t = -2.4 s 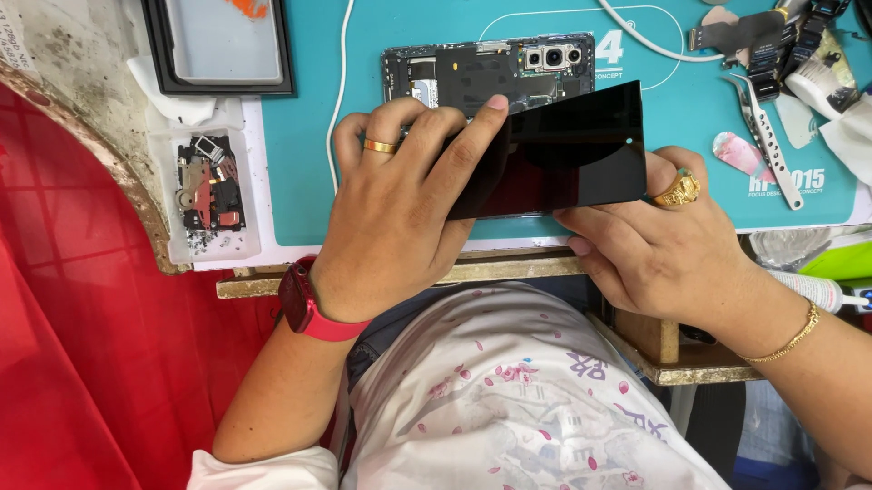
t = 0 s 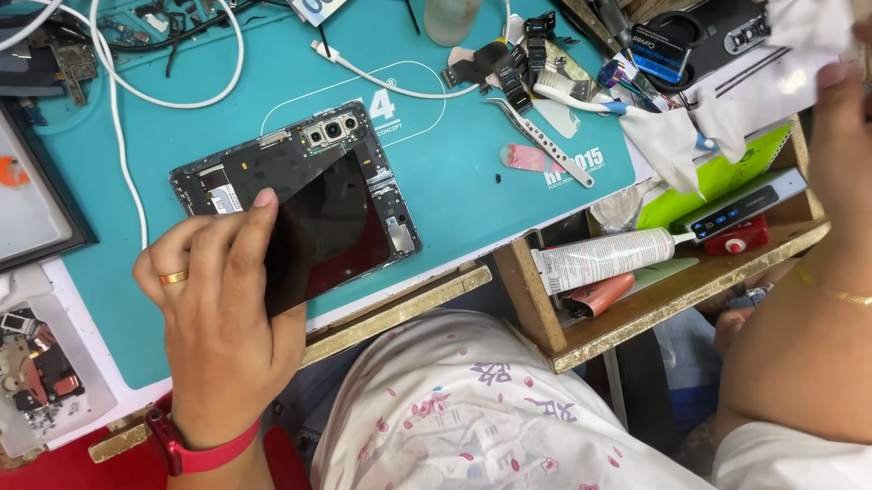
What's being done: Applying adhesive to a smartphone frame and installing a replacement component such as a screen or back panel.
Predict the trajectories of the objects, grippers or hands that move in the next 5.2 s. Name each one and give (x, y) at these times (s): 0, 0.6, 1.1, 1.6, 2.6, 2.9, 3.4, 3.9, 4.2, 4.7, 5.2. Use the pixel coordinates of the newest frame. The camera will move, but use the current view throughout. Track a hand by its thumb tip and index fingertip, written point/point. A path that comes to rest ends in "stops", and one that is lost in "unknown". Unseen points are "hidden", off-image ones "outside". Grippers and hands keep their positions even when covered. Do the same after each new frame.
black glossy phone screen panel: (300, 242) (302, 238) (301, 244) (297, 243) (303, 239) (304, 242) (305, 235) (318, 232) (317, 230) (320, 228) (324, 226)
blue and white toothbrush: (620, 109) (620, 109) (620, 109) (616, 96) (596, 86) stops
small white wipe: (668, 143) (706, 120) (717, 128) (639, 148) hidden hidden hidden hidden hidden hidden hidden
small flat black part: hidden hidden hidden hidden (644, 149) (648, 154) (580, 182) (437, 212) (437, 212) hidden hidden
left hand: (276, 281)/(267, 197) (278, 280)/(268, 197) (271, 293)/(267, 201) (278, 271)/(264, 202) (282, 272)/(269, 199) (278, 274)/(267, 199) (278, 283)/(267, 200) (295, 292)/(259, 201) (287, 295)/(257, 199) (275, 293)/(258, 200) (285, 290)/(260, 199)

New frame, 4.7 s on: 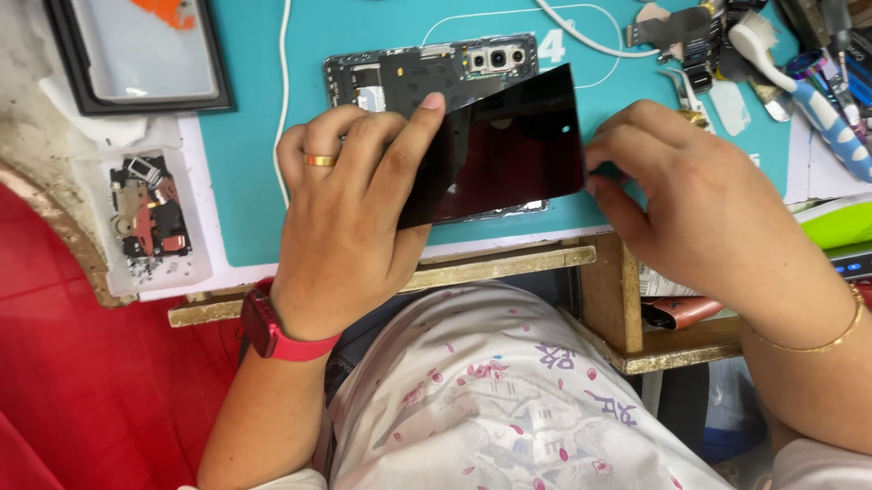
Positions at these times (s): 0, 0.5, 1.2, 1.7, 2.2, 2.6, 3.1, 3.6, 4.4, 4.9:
black glossy phone screen panel: (470, 154) (475, 152) (457, 156) (481, 150) (483, 147) (474, 152) (480, 147) stops
left hand: (394, 211)/(431, 104) (403, 210)/(433, 103) (398, 210)/(424, 104) (405, 203)/(429, 100) (424, 204)/(433, 103) (400, 203)/(430, 102) (408, 201)/(430, 102) (417, 198)/(432, 101) (421, 198)/(431, 100) (414, 201)/(427, 99)
right hand: (608, 182)/(596, 170) (569, 160)/(539, 157) (622, 160)/(610, 162) (503, 165)/(540, 46) (511, 174)/(537, 42) (639, 140)/(626, 135) (629, 163)/(618, 157) (534, 147)/(513, 135) (532, 147)/(528, 130) (544, 172)/(549, 179)

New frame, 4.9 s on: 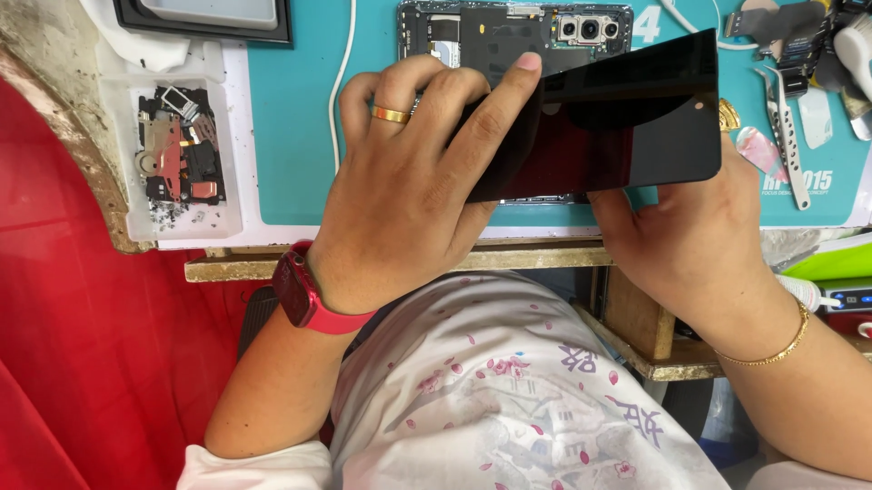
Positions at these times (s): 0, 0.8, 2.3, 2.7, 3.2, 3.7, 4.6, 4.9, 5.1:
black glossy phone screen panel: (572, 125) (581, 125) (519, 148) (513, 149) (506, 152) (502, 154) stops
left hand: (471, 180)/(525, 67) (465, 186)/(522, 67) (545, 228)/(504, 89) (549, 226)/(507, 92) (546, 227)/(499, 99) (539, 228)/(499, 98) (529, 227)/(505, 99) (527, 234)/(504, 129) (511, 241)/(503, 167)
right hand: (605, 167)/(613, 174) (609, 188)/(615, 159) outside outside outside outside (681, 243)/(667, 240) (645, 250)/(627, 241) (639, 243)/(631, 237)

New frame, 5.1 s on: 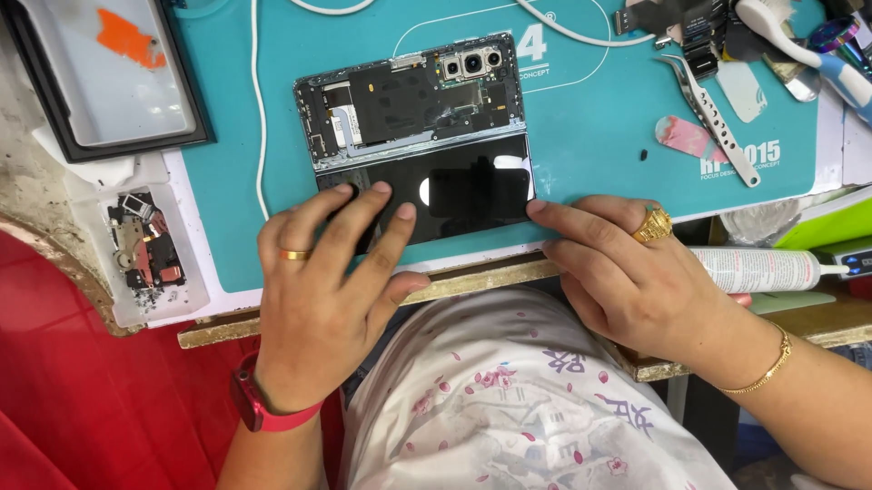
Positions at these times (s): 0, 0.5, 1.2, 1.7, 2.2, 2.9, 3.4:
blue and white toothbrush: (826, 65) (826, 65) (826, 65) (826, 65) (811, 78) (776, 75) (776, 75)
left hand: (428, 278)/(410, 210) (429, 272)/(426, 216) (403, 264)/(369, 183) (401, 277)/(367, 192) (394, 270)/(370, 205) (393, 270)/(363, 204) (391, 261)/(365, 201)
right hand: (566, 256)/(556, 251) (547, 263)/(548, 255) (518, 242)/(519, 142) (763, 177)/(751, 148) outside outside outside

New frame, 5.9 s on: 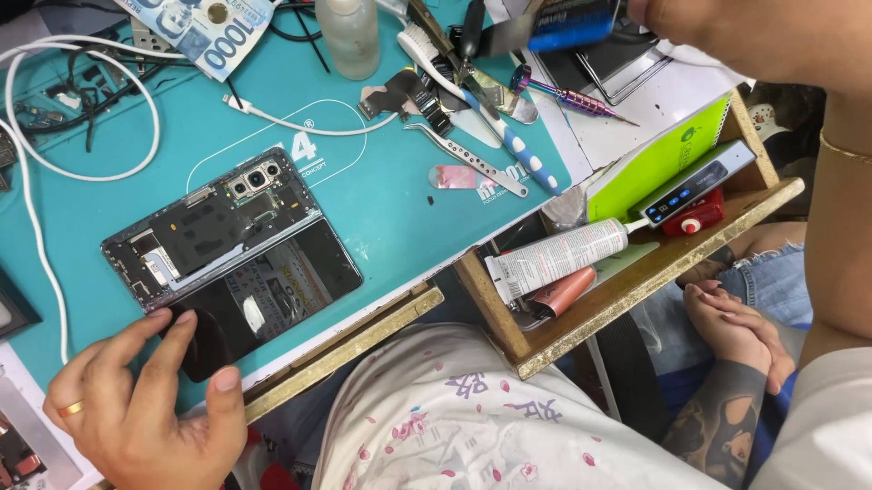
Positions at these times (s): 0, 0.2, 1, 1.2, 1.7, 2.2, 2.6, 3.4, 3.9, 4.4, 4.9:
blue and black pry card: hidden hidden (583, 48) (586, 44) (590, 37) (493, 48) stops
left hand: (226, 361)/(190, 316) (227, 362)/(190, 315) (225, 362)/(193, 319) (227, 361)/(195, 319) (224, 363)/(194, 320) (228, 364)/(197, 321) (226, 366)/(198, 322) (213, 375)/(186, 325) (207, 375)/(185, 330) (225, 375)/(220, 317) (314, 352)/(287, 287)

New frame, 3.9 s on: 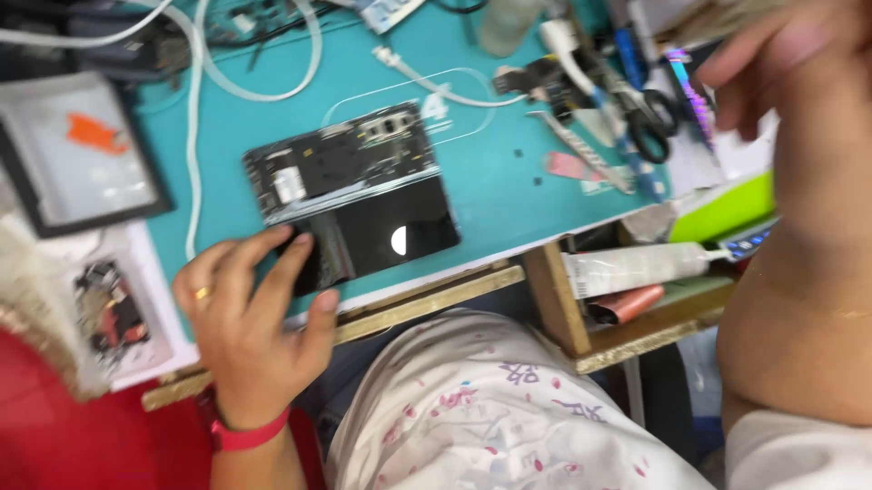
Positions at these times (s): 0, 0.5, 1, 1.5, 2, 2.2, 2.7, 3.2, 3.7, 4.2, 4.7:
crumpled white cloth: outside outside outside outside outside outside (860, 76) (628, 180) (628, 115) (567, 169) (561, 172)
translucent needle-tip bottle: (508, 22) (508, 22) (508, 22) (508, 22) (508, 22) (508, 22) (508, 22) (508, 22) outside (429, 129) (420, 131)
left hand: (327, 290)/(308, 248) (341, 294)/(341, 244) (413, 296)/(404, 230) (425, 289)/(422, 223) (435, 284)/(437, 225) (405, 302)/(412, 254) (345, 321)/(341, 273) (353, 243)/(356, 192) (553, 29)/outside (405, 108)/(441, 98) (417, 109)/(438, 98)
right hand: (777, 39)/(750, 34) (487, 250)/(482, 251) (518, 224)/(512, 240) (518, 215)/(512, 233) (499, 221)/(497, 218) (735, 129)/(724, 133) outside (665, 152)/(672, 130) (636, 93)/(646, 74) (575, 149)/(573, 120) (568, 152)/(565, 131)

